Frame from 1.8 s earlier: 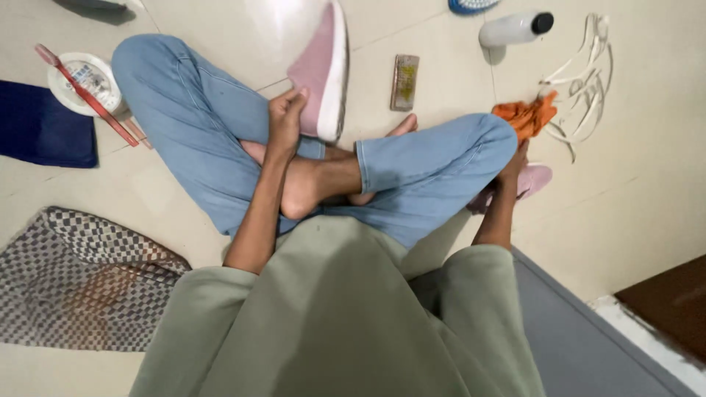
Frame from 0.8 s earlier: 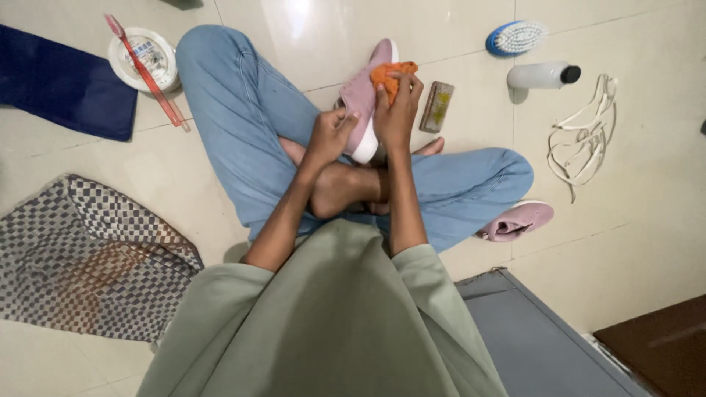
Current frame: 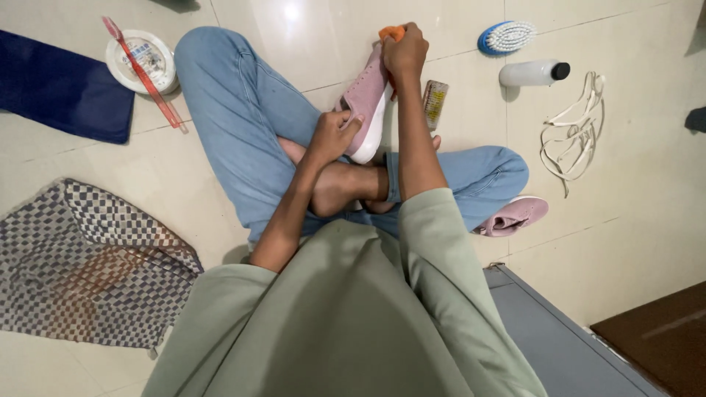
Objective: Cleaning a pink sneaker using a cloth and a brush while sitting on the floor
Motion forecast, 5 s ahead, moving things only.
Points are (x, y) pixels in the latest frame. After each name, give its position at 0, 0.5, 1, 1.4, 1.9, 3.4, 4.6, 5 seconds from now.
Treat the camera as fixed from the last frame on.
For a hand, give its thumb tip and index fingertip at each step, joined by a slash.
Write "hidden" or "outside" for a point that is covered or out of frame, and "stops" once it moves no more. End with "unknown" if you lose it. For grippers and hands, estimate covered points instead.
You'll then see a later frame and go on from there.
pink sneaker with white sole: (368, 99) (371, 103) (361, 95) (366, 91) (364, 88) (363, 85) (361, 94) (363, 92)
orange cloth: (392, 36) (393, 46) (385, 75) (377, 112) (371, 108) (364, 109) (390, 48) (397, 23)
left hand: (361, 117)/(340, 131) (360, 117)/(342, 133) (350, 106)/(338, 126) (350, 109)/(350, 126) (347, 110)/(347, 124) (342, 98)/(345, 113) (352, 103)/(335, 120) (351, 101)/(335, 119)
right hand: (389, 37)/(395, 32) (391, 51)/(392, 40) (375, 94)/(379, 79) (366, 133)/(367, 119) (353, 131)/(361, 118) (348, 127)/(351, 116) (384, 51)/(395, 44) (392, 24)/(403, 19)

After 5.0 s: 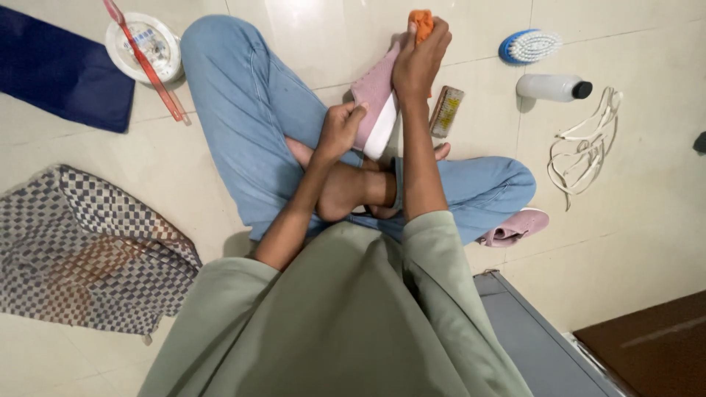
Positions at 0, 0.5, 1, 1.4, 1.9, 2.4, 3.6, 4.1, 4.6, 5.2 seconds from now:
orange cloth: (421, 24) (416, 45) (407, 51) (404, 88) (394, 131) (424, 132) (392, 122) (402, 85) (419, 41) (422, 45)
left hand: (366, 104)/(347, 122) (371, 111)/(356, 126) (366, 105)/(353, 124) (361, 103)/(359, 121) (365, 105)/(362, 123) (365, 103)/(362, 120) (367, 102)/(363, 121) (371, 107)/(355, 123) stops
right hand: (416, 25)/(428, 20) (421, 45)/(416, 27) (404, 64)/(396, 63) (395, 101)/(390, 94) (385, 145)/(378, 143) (457, 128)/(453, 112) (367, 146)/(367, 136) (406, 81)/(402, 69) (425, 31)/(417, 26) (422, 35)/(416, 35)

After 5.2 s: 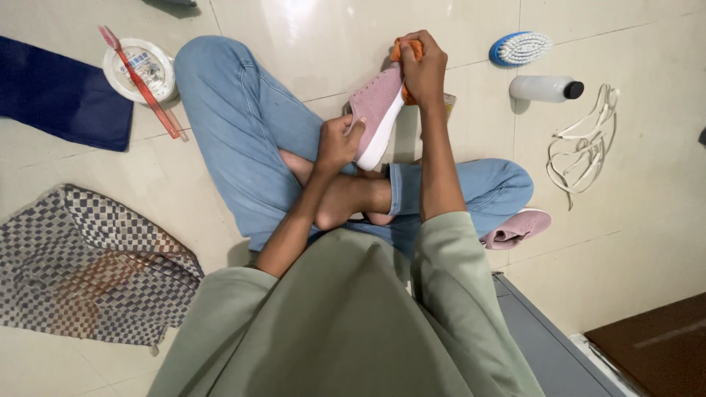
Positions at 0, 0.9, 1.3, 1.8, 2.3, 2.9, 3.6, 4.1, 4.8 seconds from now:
orange cloth: (406, 53) (407, 82) (394, 116) (403, 72) (401, 85) (379, 153) (398, 100) (405, 46) (413, 41)
right hand: (406, 43)/(399, 43) (384, 100)/(384, 96) (381, 119)/(381, 115) (400, 75)/(405, 57) (394, 93)/(404, 70) (372, 153)/(374, 141) (399, 104)/(398, 86) (408, 51)/(407, 47) (414, 37)/(410, 44)

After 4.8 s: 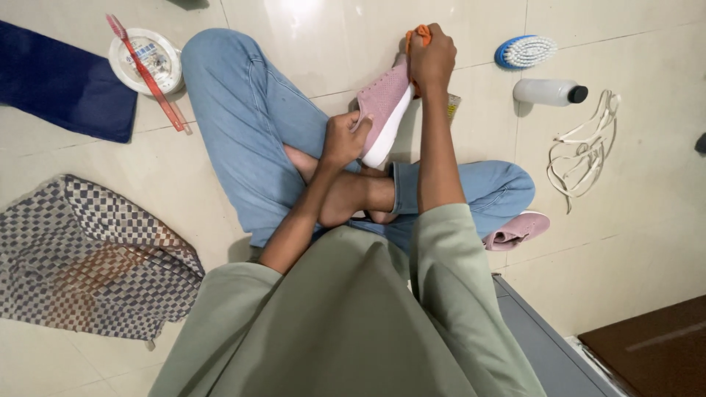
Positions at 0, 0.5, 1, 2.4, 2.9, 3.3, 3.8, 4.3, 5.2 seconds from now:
orange cloth: (418, 40) (408, 80) (395, 126) (393, 85) (411, 49) (419, 33) (410, 64) (395, 87) (376, 149)
right hand: (420, 36)/(416, 43) (410, 90)/(414, 70) (392, 128)/(398, 123) (404, 78)/(400, 76) (419, 51)/(421, 37) (425, 32)/(423, 23) (416, 66)/(406, 48) (401, 99)/(393, 81) (361, 158)/(357, 148)

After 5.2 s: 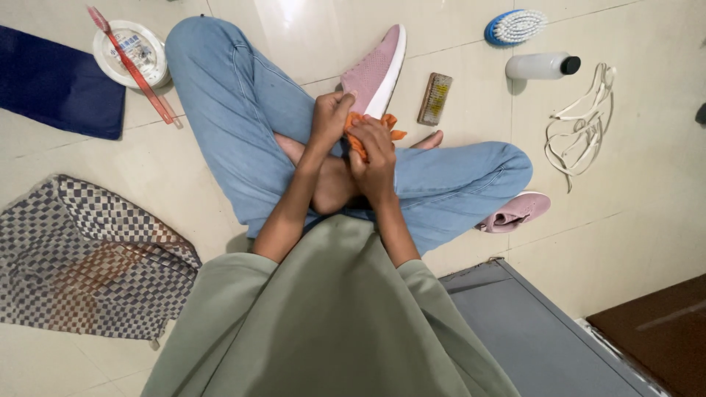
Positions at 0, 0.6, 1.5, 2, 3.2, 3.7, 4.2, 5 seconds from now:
orange cloth: (368, 130) (360, 116) (395, 29) (400, 13) (378, 112) (372, 135) (370, 127) (383, 97)
right hand: (354, 141)/(349, 130) (361, 116)/(351, 101) (402, 38)/(396, 17) (402, 12)/(397, 7) (383, 118)/(375, 110) (359, 149)/(357, 140) (351, 135)/(356, 124) (378, 99)/(386, 83)

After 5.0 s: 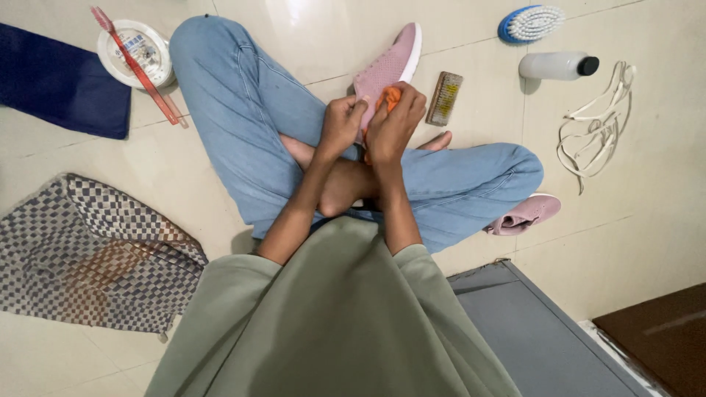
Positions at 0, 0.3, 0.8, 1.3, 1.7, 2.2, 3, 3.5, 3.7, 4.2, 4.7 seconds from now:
orange cloth: (390, 100) (405, 77) (387, 113) (378, 130) (396, 96) (395, 83) (380, 123) (396, 98) (389, 119) (380, 127) (400, 74)
right hand: (386, 101)/(394, 86) (410, 79)/(413, 68) (376, 114)/(395, 101) (380, 114)/(389, 105) (402, 76)/(410, 74) (389, 82)/(411, 66) (378, 115)/(393, 101) (398, 92)/(406, 77) (387, 109)/(399, 94) (378, 119)/(390, 104) (411, 81)/(412, 50)

